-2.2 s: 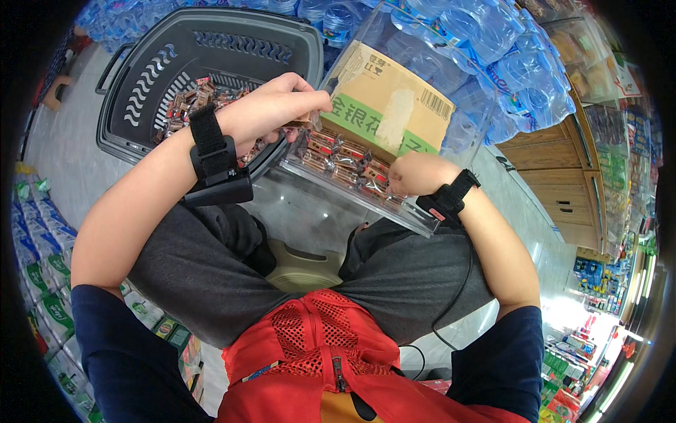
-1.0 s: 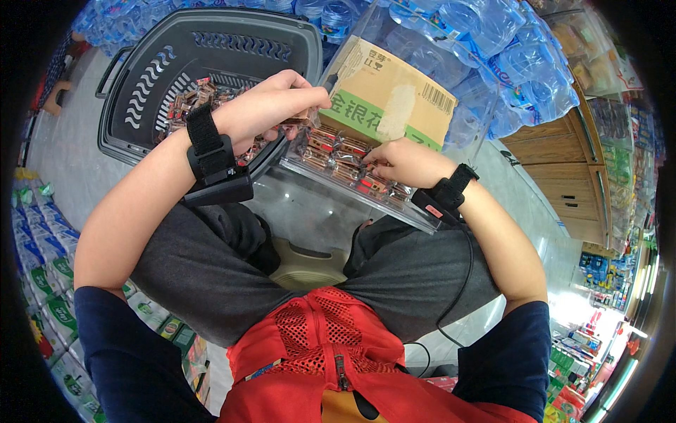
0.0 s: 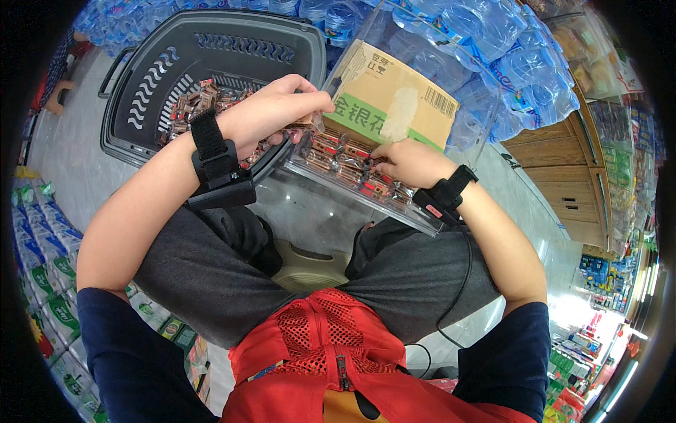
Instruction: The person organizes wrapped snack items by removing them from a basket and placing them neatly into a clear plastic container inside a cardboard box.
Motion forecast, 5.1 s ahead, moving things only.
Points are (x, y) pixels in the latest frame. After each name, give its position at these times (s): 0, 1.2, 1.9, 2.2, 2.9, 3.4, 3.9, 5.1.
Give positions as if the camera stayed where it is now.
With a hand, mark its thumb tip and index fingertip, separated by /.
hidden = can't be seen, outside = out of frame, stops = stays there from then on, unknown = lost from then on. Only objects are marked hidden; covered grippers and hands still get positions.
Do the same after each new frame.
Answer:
handful of wrapped snacks: (304, 124) (354, 121) (362, 129) (369, 136) hidden hidden hidden hidden
small brown wrapped snack: hidden hidden hidden hidden (358, 111) (360, 113) (373, 127) (389, 112)
left hand: (331, 107)/(321, 103) (369, 84)/(373, 107) (367, 92)/(378, 109) (365, 117)/(362, 107) (359, 122)/(357, 104) (355, 123)/(354, 100) (359, 199)/(356, 150) (342, 185)/(342, 180)
right hand: (379, 169)/(375, 160) (371, 141)/(361, 116) (391, 118)/(363, 105) (400, 106)/(376, 110) (399, 118)/(409, 95) (374, 120)/(373, 103) (386, 128)/(385, 121) (338, 261)/(328, 258)

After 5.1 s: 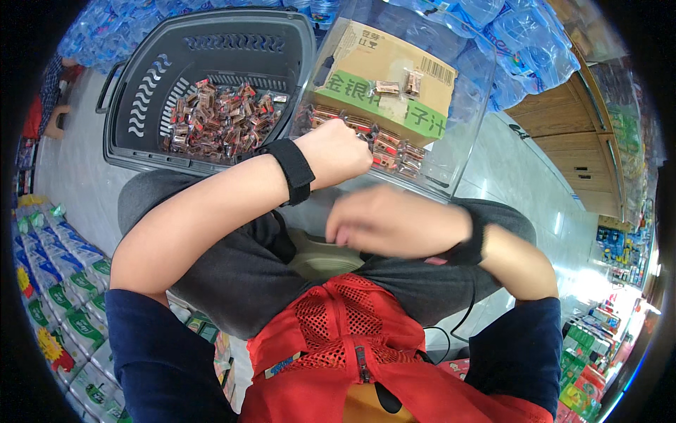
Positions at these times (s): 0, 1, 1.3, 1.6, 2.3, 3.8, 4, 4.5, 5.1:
clear plastic container with cardboard box insert: (389, 106) (390, 95) (391, 98) (363, 94) (375, 84) (368, 93) (366, 94) (362, 96) (365, 100)
left hand: (347, 164)/(347, 158) (353, 157)/(359, 151) (355, 159)/(359, 155) (320, 154)/(322, 148) (330, 150)/(334, 140) (304, 131)/(296, 126) (299, 129)/(293, 124) (296, 138)/(289, 134) (301, 150)/(298, 148)
right hand: (347, 240)/(336, 237) (449, 128)/(447, 124) (444, 118)/(436, 117) (421, 123)/(413, 124) (417, 118)/(415, 115) (463, 92)/(456, 94) (461, 94)/(455, 97) (453, 81)/(450, 76) (454, 78)/(448, 74)

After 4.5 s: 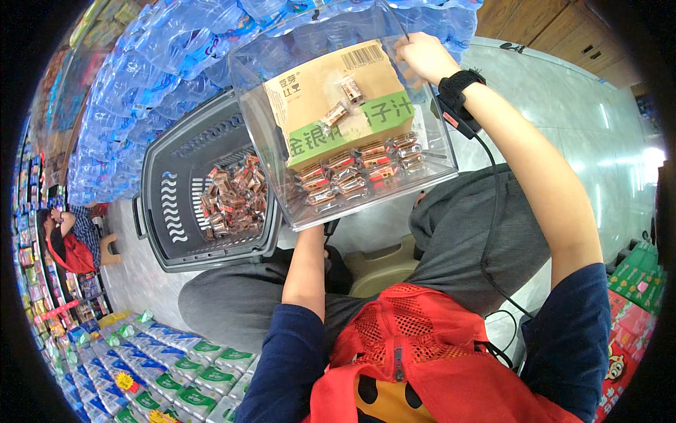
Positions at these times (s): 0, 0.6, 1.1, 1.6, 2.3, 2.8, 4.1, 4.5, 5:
small brown wrapped snack: (335, 114) (335, 114) (335, 114) (335, 114) (335, 114) (326, 118) (325, 116) (325, 118) (306, 152)
left hand: (314, 179)/(307, 178) (323, 186)/(321, 185) (313, 176)/(313, 173) (327, 182)/(326, 182) (366, 193)/(365, 187) (307, 224)/(297, 212) (338, 219)/(313, 166) (339, 215)/(312, 167) (336, 213)/(313, 175)
right hand: (399, 54)/(397, 48) (396, 51)/(393, 48) (401, 53)/(404, 62) (399, 55)/(408, 61) (398, 24)/(414, 1) (343, 112)/(330, 101) (333, 111)/(331, 106) (335, 110)/(330, 104) (313, 151)/(313, 139)

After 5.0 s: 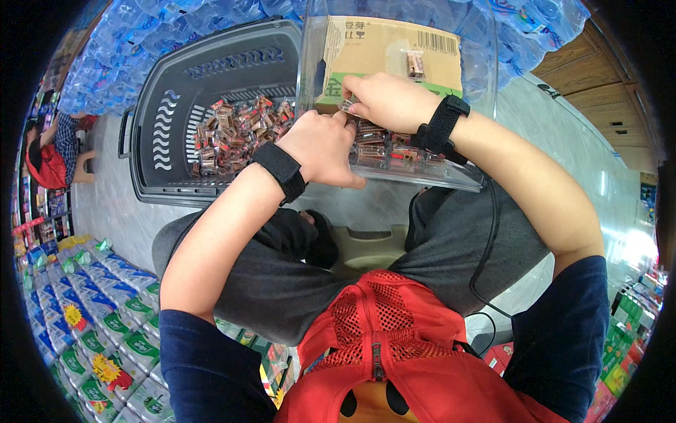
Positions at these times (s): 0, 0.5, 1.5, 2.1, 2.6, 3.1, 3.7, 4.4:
small brown wrapped snack: (348, 105) (348, 112) (333, 115) (343, 108) (351, 109) (341, 106) (343, 102) (348, 102)
left hand: (356, 178)/(340, 131) (357, 178)/(334, 140) (356, 180)/(344, 142) (362, 184)/(352, 133) (410, 172)/(371, 130) (388, 146)/(361, 129) (392, 151)/(361, 127) (395, 150)/(365, 122)
right hand: (353, 107)/(355, 96) (360, 119)/(361, 107) (347, 115)/(344, 103) (360, 101)/(355, 95) (372, 110)/(369, 103) (371, 101)/(367, 94) stops

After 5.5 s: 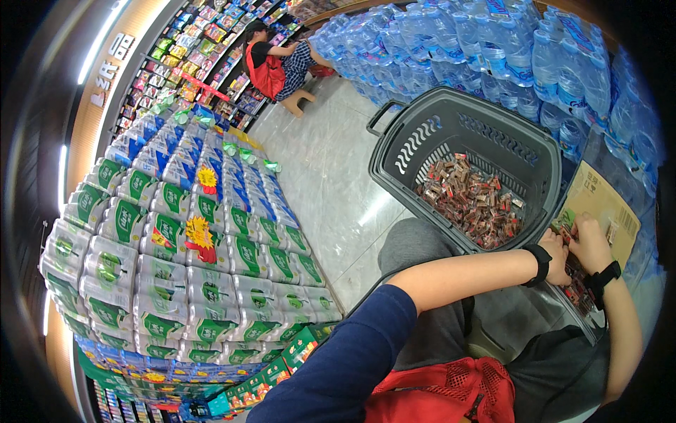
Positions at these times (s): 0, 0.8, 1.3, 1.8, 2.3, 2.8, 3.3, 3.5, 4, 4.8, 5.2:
small brown wrapped snack: (562, 229) (560, 234) (558, 238) (554, 239) (552, 239) (549, 237) (547, 236) (546, 239) hidden hidden hidden
left hand: (568, 282)/(563, 247) (566, 282)/(556, 260) (557, 287)/(552, 251) (557, 291)/(550, 248) (554, 287)/(549, 250) (555, 285)/(548, 253) (557, 280)/(544, 269) (558, 281)/(541, 274) (555, 277)/(541, 263) stops
right hand: (574, 241)/(579, 233) (576, 253)/(579, 246) (565, 247)/(565, 240) (560, 247)/(561, 237) (559, 246)/(560, 237) (555, 245)/(557, 236) (554, 235)/(555, 234) (555, 238)/(555, 233) (552, 238)/(551, 228) (546, 244)/(543, 241) (544, 245)/(541, 239)

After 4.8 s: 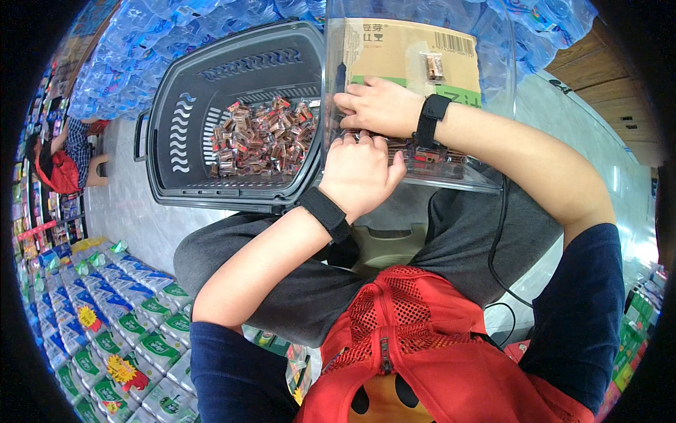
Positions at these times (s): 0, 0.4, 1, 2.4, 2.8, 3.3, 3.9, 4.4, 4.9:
right hand: (359, 126)/(354, 125) (358, 128)/(350, 125) (358, 124)/(350, 119) (360, 126)/(343, 119) (361, 125)/(345, 120) (367, 125)/(348, 120) (365, 123)/(345, 120) (369, 116)/(342, 111) (362, 115)/(348, 108)

